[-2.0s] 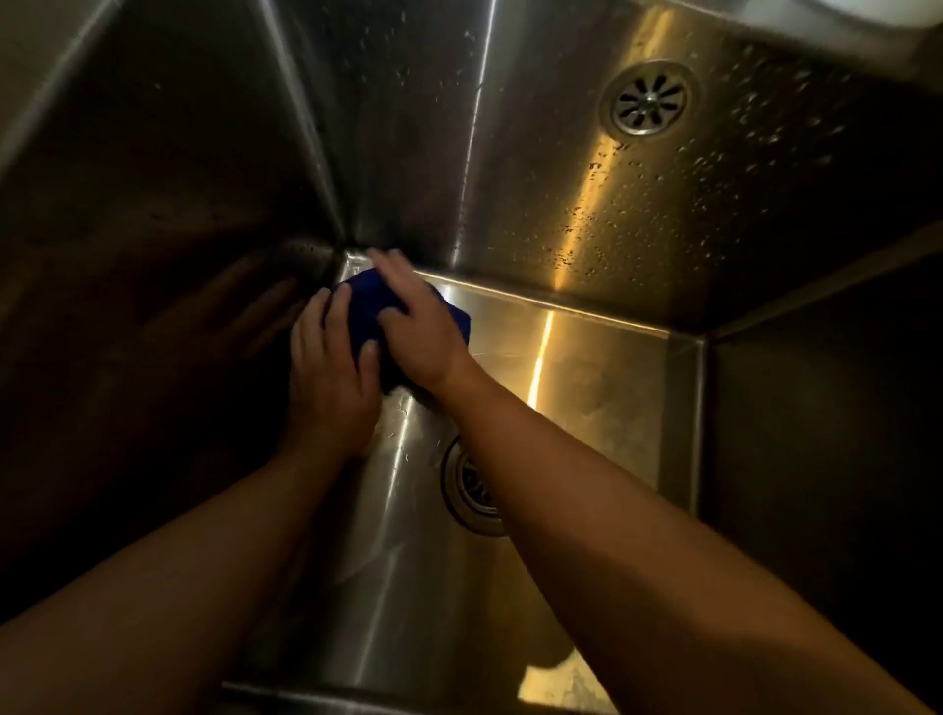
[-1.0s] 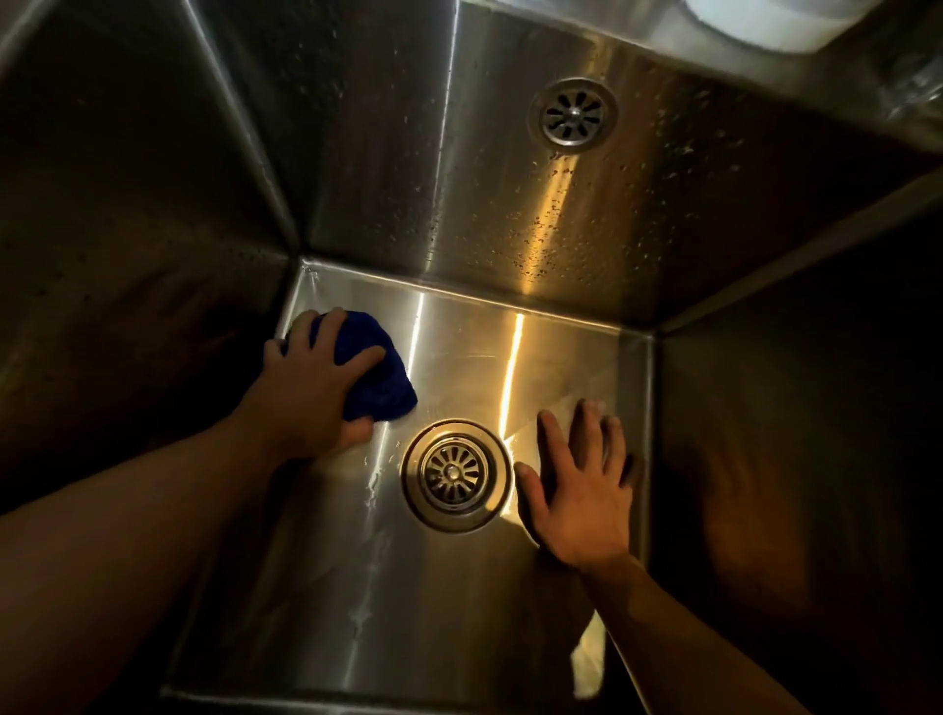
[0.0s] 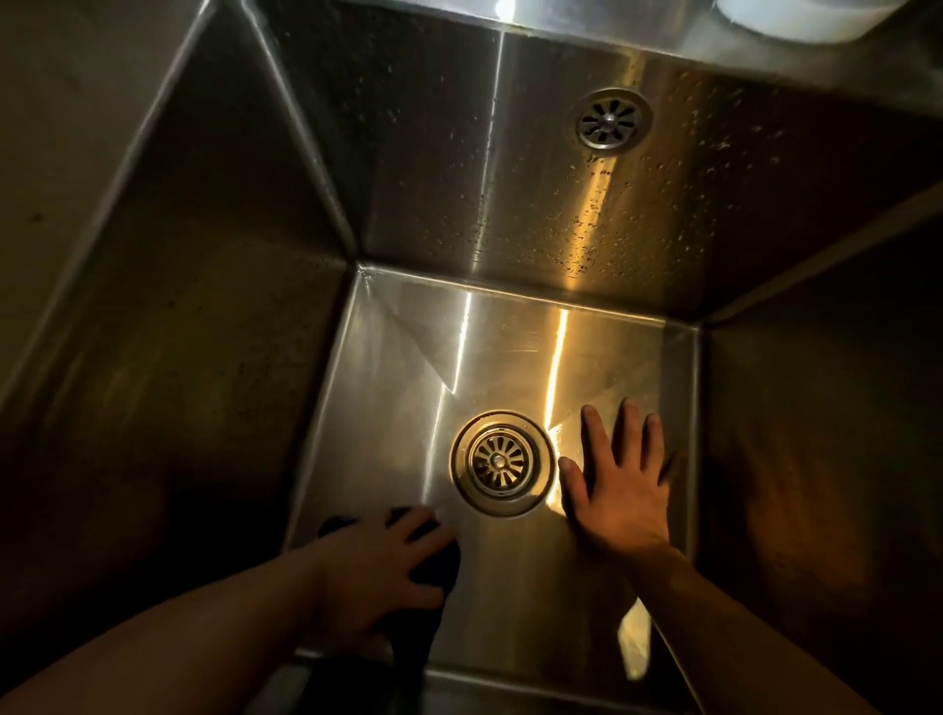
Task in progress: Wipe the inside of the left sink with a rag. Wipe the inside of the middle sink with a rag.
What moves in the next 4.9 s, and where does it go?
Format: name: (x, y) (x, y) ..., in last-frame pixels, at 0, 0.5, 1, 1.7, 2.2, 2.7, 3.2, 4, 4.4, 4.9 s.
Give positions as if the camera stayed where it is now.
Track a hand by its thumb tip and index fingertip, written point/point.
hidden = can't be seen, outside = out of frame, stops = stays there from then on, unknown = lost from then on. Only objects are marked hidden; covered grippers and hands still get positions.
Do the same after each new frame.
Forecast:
blue rag: (398, 578) (399, 666) (392, 614) outside hidden hidden outside outside outside outside
left hand: (390, 627)/(443, 589) (451, 665)/(443, 670) (443, 575)/(428, 590) outside outside/(501, 684) outside unknown
right hand: (566, 458)/(592, 406) (565, 458)/(592, 406) (569, 461)/(594, 401) outside unknown

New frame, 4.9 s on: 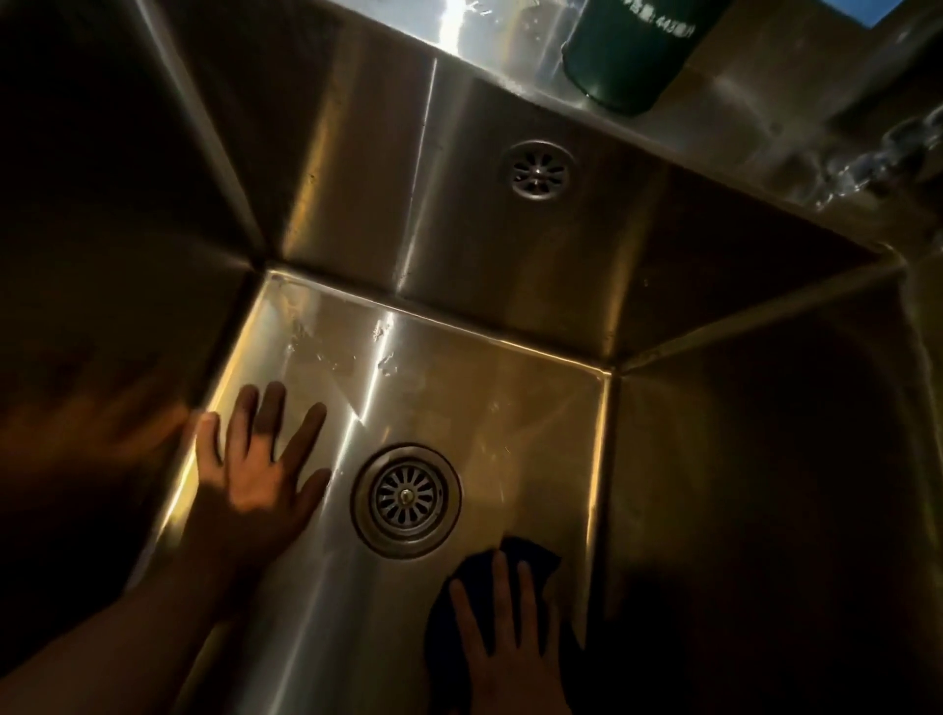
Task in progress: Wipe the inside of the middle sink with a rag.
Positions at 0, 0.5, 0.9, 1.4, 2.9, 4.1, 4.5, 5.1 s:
blue rag: (494, 619) (520, 499) (552, 403) (479, 625) (295, 313) (259, 573) (206, 708) (212, 687)
left hand: (318, 468)/(312, 405) (322, 463)/(315, 403) (320, 467)/(312, 405) (320, 468)/(311, 409) (272, 392)/(228, 349) (256, 573)/(315, 519) outside/(263, 696) outside/(224, 598)
right hand: (444, 681)/(472, 564) (471, 548)/(493, 461) (520, 402)/(559, 362) (448, 644)/(445, 613) (230, 288)/(289, 269) (463, 492)/(500, 434) (458, 500)/(502, 434) (457, 498)/(504, 434)

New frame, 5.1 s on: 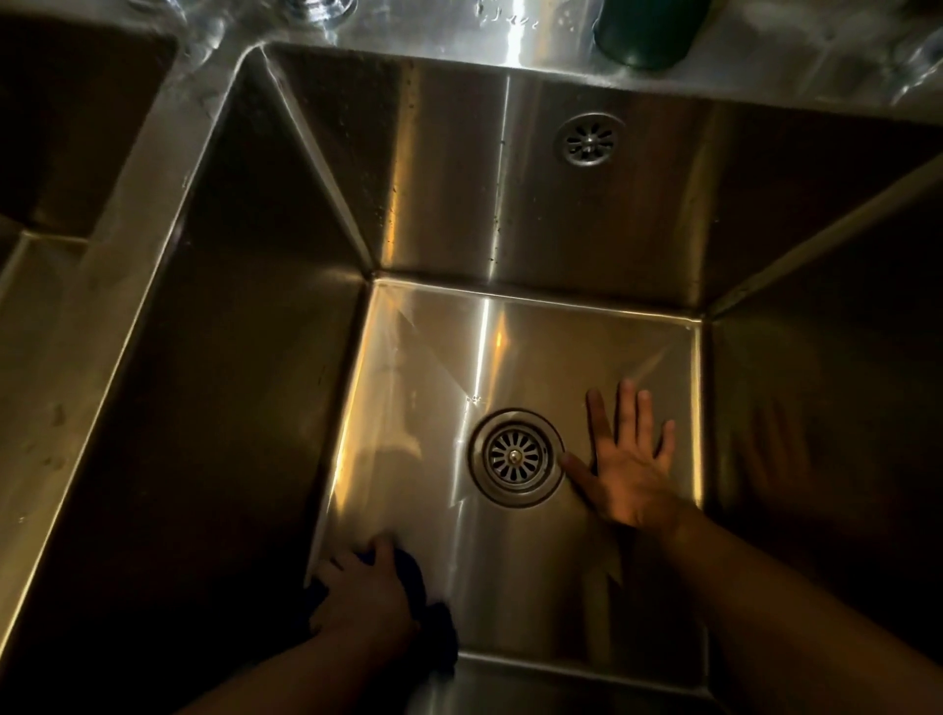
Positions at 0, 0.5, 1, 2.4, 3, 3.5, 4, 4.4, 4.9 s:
blue rag: (386, 607) (461, 330) (433, 399) (382, 355) (367, 597) (601, 491) (550, 399) (527, 466) (502, 475)
left hand: (418, 631)/(382, 542) (469, 345)/(460, 280) (452, 444)/(485, 388) (392, 383)/(406, 334) (344, 636)/(368, 547) (596, 524)/(589, 430) (435, 435)/(413, 400) (430, 453)/(416, 407) (431, 451)/(416, 402)
right hand: (560, 453)/(596, 391) (561, 449)/(596, 390) (560, 452)/(596, 394) (559, 451)/(596, 395) (561, 454)/(597, 389) (604, 419)/(543, 460) (524, 436)/(567, 352) (501, 501)/(496, 456) (493, 424)/(526, 423)

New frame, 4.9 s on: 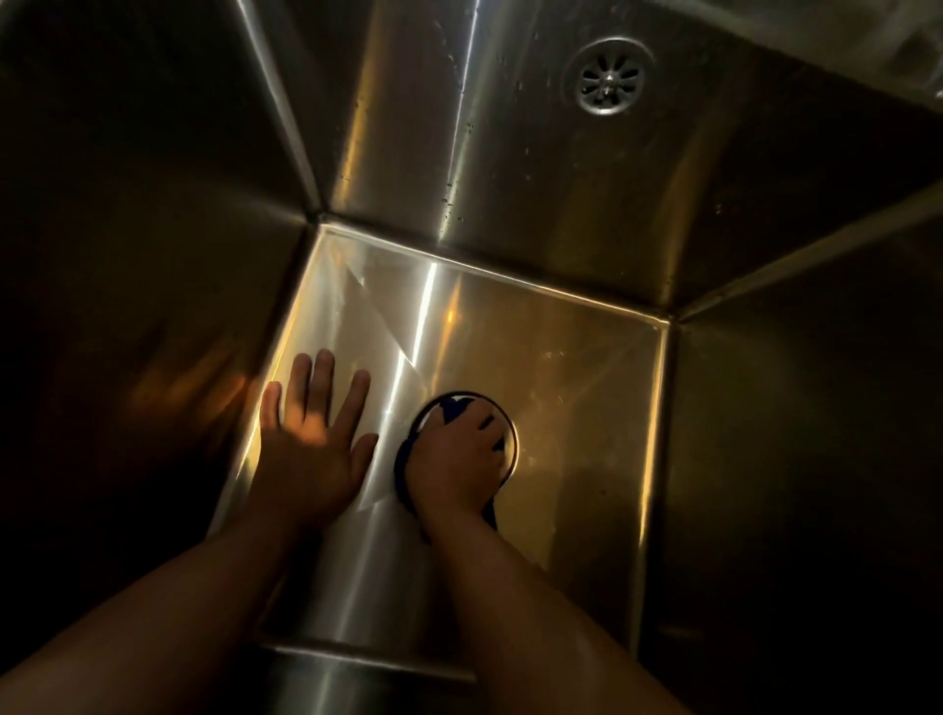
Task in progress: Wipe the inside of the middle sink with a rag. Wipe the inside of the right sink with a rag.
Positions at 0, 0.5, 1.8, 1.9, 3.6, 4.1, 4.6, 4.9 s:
blue rag: (446, 464) (496, 427) (380, 481) (361, 530) hidden outside hidden hidden
left hand: (367, 430)/(357, 372) (495, 358)/(501, 370) (373, 517)/(413, 481) (330, 602)/(379, 557) unknown
right hand: (442, 407)/(478, 409) (528, 376)/(503, 379) (528, 466)/(574, 410) (534, 467)/(574, 412) (570, 559)/(566, 551) outside/(708, 669) unknown

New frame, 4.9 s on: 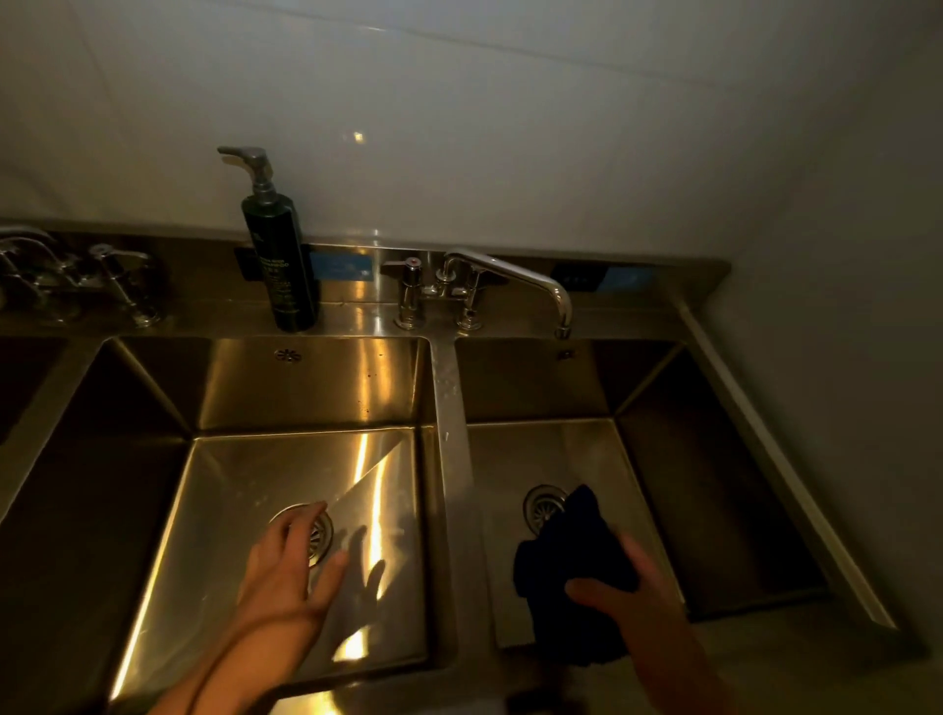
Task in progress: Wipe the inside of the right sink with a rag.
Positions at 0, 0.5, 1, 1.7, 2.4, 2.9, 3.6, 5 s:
blue rag: (576, 578) (641, 540) (637, 523) (614, 516) (594, 463) (624, 555) (591, 445) (471, 455)
left hand: (344, 555)/(324, 506) (524, 526)/(519, 479) (537, 492)/(514, 463) (517, 499)/(492, 486) (507, 511)/(491, 483) (510, 509)/(490, 486) (507, 510)/(488, 486) (481, 465)/(475, 438)
right hand: (563, 594)/(577, 531) (644, 540)/(645, 519) (619, 541)/(627, 497) (594, 543)/(586, 502) (576, 468)/(587, 452) (617, 592)/(607, 543) (573, 443)/(592, 424) (589, 503)/(599, 472)

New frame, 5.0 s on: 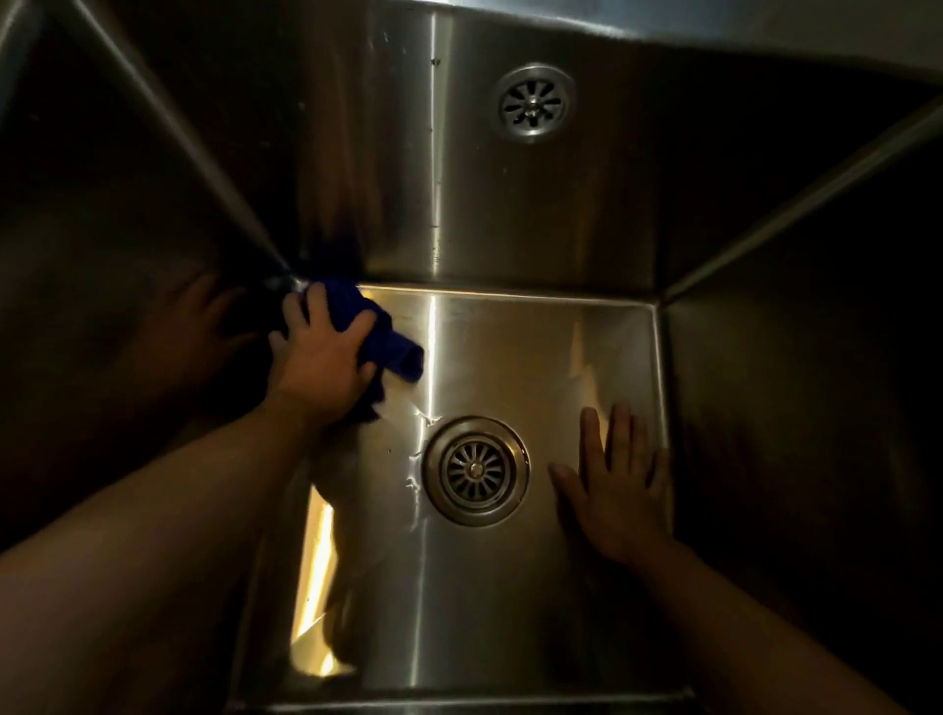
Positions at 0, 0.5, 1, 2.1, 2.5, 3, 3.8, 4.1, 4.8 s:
blue rag: (351, 342) (374, 619) (365, 576) (398, 633) (351, 322) (323, 521) (423, 622) (354, 400) (475, 425)
left hand: (369, 363)/(366, 311) (368, 684)/(411, 637) (399, 562)/(426, 542) (374, 670)/(406, 681) (350, 355)/(369, 314) (311, 594)/(363, 517) (388, 671)/(444, 673) (362, 450)/(378, 380) (469, 474)/(496, 430)
right hand: (558, 463)/(595, 409) (545, 476)/(590, 410) (542, 482)/(589, 410) (544, 478)/(592, 409) (545, 479)/(592, 409) (544, 482)/(589, 412) (546, 480)/(590, 414) stops

